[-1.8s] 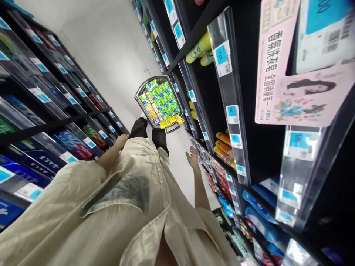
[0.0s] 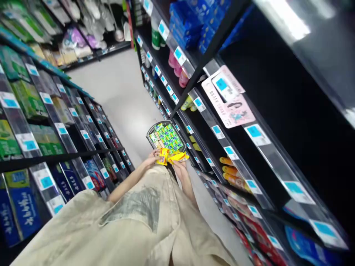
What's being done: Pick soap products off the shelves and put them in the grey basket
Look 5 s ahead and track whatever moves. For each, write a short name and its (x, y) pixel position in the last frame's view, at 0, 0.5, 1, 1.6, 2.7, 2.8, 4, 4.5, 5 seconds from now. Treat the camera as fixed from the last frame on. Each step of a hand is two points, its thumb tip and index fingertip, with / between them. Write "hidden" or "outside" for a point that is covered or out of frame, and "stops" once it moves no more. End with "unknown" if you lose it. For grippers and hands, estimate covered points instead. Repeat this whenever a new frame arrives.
yellow wrapped soap pack: (178, 157) (182, 175) (203, 195) (233, 226) (213, 207) (212, 204) hidden hidden hidden
yellow wrapped soap pack: (163, 156) (169, 161) (184, 181) (202, 203) (188, 197) (186, 196) hidden hidden hidden
left hand: (165, 158)/(161, 153) (171, 159)/(170, 152) (187, 175)/(185, 167) (205, 198)/(203, 189) (191, 187)/(192, 180) (192, 186)/(192, 180) unknown
right hand: (173, 161)/(175, 152) (189, 174)/(183, 166) (211, 196)/(201, 185) (236, 228)/(229, 214) (219, 208)/(213, 200) (219, 207)/(212, 198) unknown

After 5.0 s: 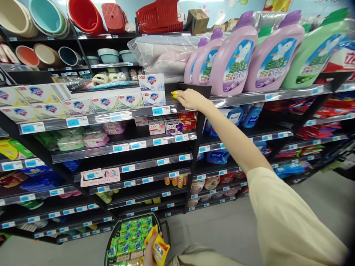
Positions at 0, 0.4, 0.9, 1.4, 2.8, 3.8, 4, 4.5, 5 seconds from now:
yellow wrapped soap pack: hidden (160, 249) (158, 224) (154, 223) (155, 226) (158, 227) (159, 224) (161, 227) (169, 171)
right hand: (177, 97)/(177, 100) (170, 121)/(167, 116) (178, 230)/(164, 212) (162, 224)/(159, 220) (163, 230)/(151, 216) (165, 229)/(154, 218) (165, 228)/(155, 215) (168, 231)/(157, 220) (171, 170)/(157, 178)

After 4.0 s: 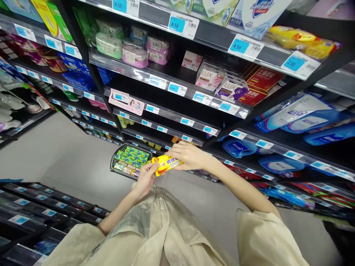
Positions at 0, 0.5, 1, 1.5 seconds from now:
yellow wrapped soap pack: (166, 163) (166, 166) (198, 130) (199, 130)
right hand: (170, 168)/(165, 155) (170, 170)/(164, 160) (203, 131)/(180, 130) (206, 125)/(181, 128)

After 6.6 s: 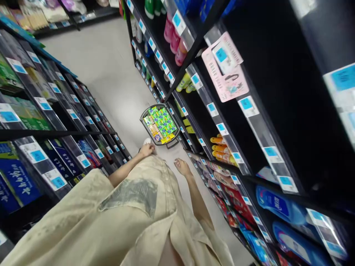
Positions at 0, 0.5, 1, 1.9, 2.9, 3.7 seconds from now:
yellow wrapped soap pack: hidden (164, 137) (165, 138) (143, 142) (149, 148) (185, 166)
yellow wrapped soap pack: hidden hidden hidden (166, 137) hidden (186, 177)
left hand: (155, 149)/(155, 149) (143, 142)/(144, 142) (148, 151)/(150, 151) (144, 143)/(144, 143) (151, 148)/(148, 148) (187, 171)/(188, 163)
right hand: (174, 163)/(173, 162) (173, 156)/(173, 157) (167, 140)/(168, 141) (141, 149)/(141, 151) unknown

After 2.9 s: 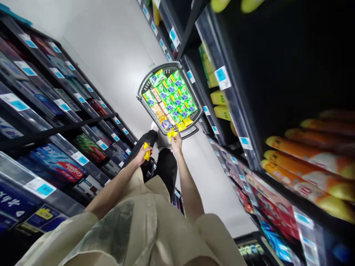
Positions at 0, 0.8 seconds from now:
yellow wrapped soap pack: (147, 151) (211, 263)
left hand: (152, 148)/(150, 144) (214, 258)/(217, 219)

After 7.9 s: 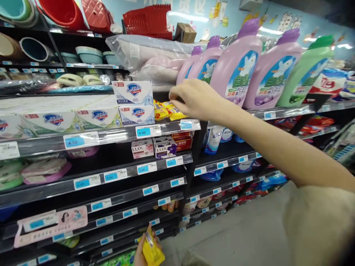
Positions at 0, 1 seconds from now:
yellow wrapped soap pack: (152, 250) (172, 208)
yellow wrapped soap pack: (175, 112) (178, 122)
left hand: (147, 228)/(151, 221) (181, 219)/(168, 181)
right hand: (170, 100)/(171, 104) (192, 228)/(189, 229)

